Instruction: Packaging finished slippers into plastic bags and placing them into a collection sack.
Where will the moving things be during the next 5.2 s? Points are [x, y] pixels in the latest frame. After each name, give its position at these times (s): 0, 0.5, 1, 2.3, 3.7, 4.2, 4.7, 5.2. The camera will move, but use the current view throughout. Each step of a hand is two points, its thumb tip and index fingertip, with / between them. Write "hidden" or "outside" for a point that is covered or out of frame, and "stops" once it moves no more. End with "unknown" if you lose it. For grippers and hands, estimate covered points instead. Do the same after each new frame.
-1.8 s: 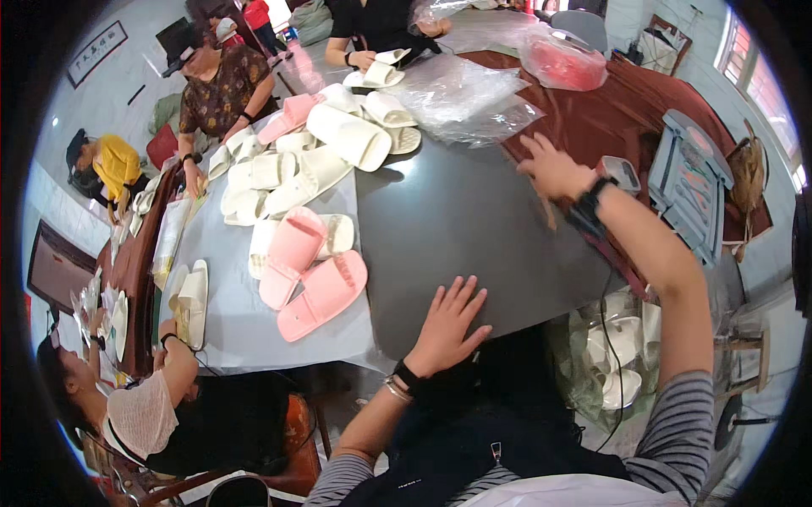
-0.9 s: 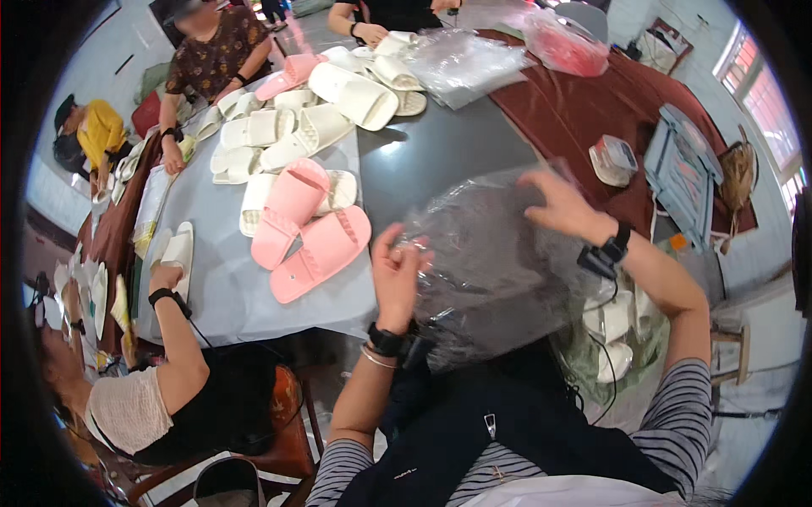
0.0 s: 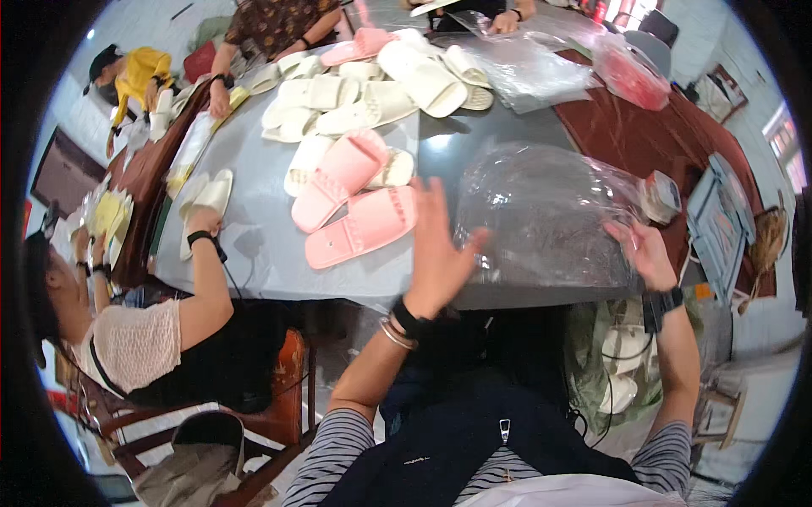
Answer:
clear plastic bag: [548, 215] [516, 200] [516, 179] [539, 203] [537, 203] [554, 207] [580, 251] [576, 262]
pair of pink slippers: [351, 205] [351, 205] [348, 206] [622, 245] [558, 267] [560, 233] [542, 221] [553, 224]
left hand: [482, 236]/[441, 182] [523, 289]/[537, 254] [508, 282]/[518, 259] [487, 275]/[507, 275] [520, 289]/[570, 244] [544, 310]/[600, 277] [542, 364]/[606, 341] [528, 311]/[522, 259]
right hand: [630, 219]/[618, 218] [557, 286]/[553, 273] [371, 201]/[363, 196] [614, 242]/[626, 236] [580, 294]/[586, 288] [570, 273]/[583, 266] [556, 255]/[561, 241] [662, 306]/[659, 304]

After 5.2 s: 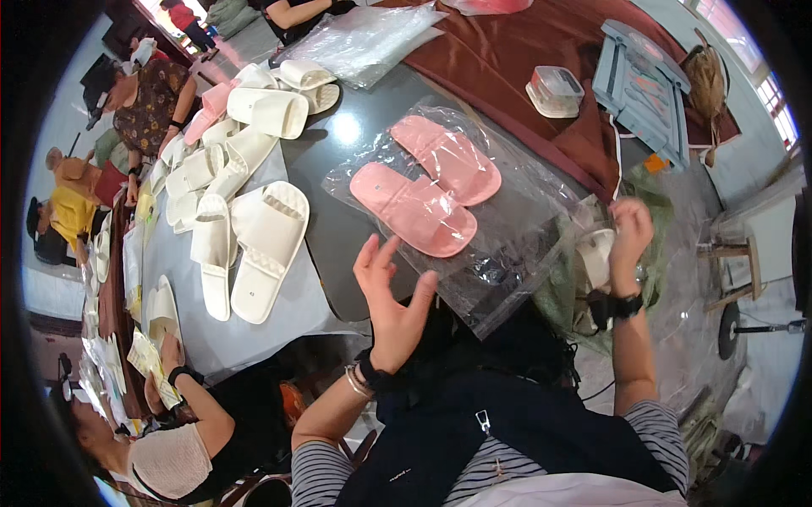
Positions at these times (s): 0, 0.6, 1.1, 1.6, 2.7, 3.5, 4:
clear plastic bag: [463, 215] [465, 215] [494, 231] [554, 268] [580, 253] [563, 278] [563, 278]
pair of pink slippers: [429, 186] [445, 193] [495, 227] [554, 252] [569, 250] [569, 272] [569, 272]
left hand: [442, 286]/[407, 239] [424, 299]/[417, 251] [486, 308]/[505, 299] [554, 366]/[588, 354] [516, 304]/[520, 301] [404, 262]/[383, 230] [400, 261]/[386, 236]
right hand: [609, 207]/[604, 206] [550, 188]/[537, 148] [594, 221]/[599, 199] [603, 274]/[595, 258] [553, 261]/[585, 219] [392, 100]/[377, 70] [383, 59]/[380, 56]

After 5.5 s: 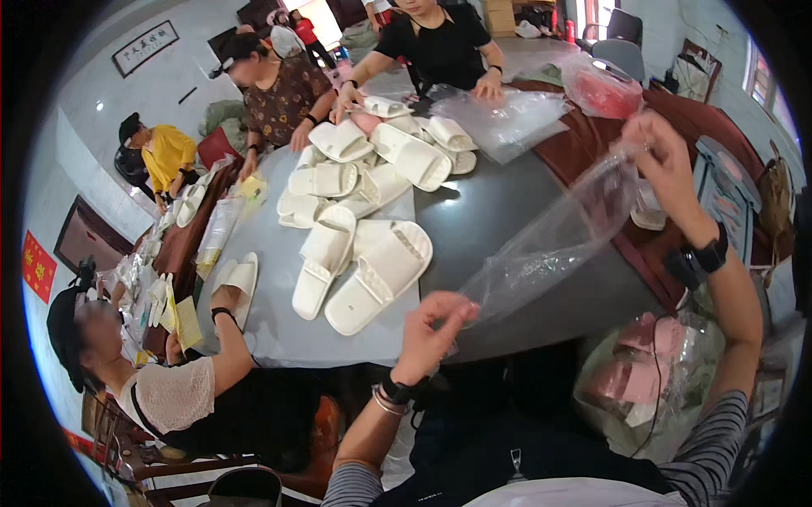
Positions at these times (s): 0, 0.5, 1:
clear plastic bag: [552, 241] [513, 243] [492, 238]
left hand: [463, 311]/[465, 308] [419, 270]/[413, 263] [528, 312]/[487, 262]
right hand: [630, 144]/[624, 141] [617, 134]/[626, 96] [505, 299]/[502, 248]

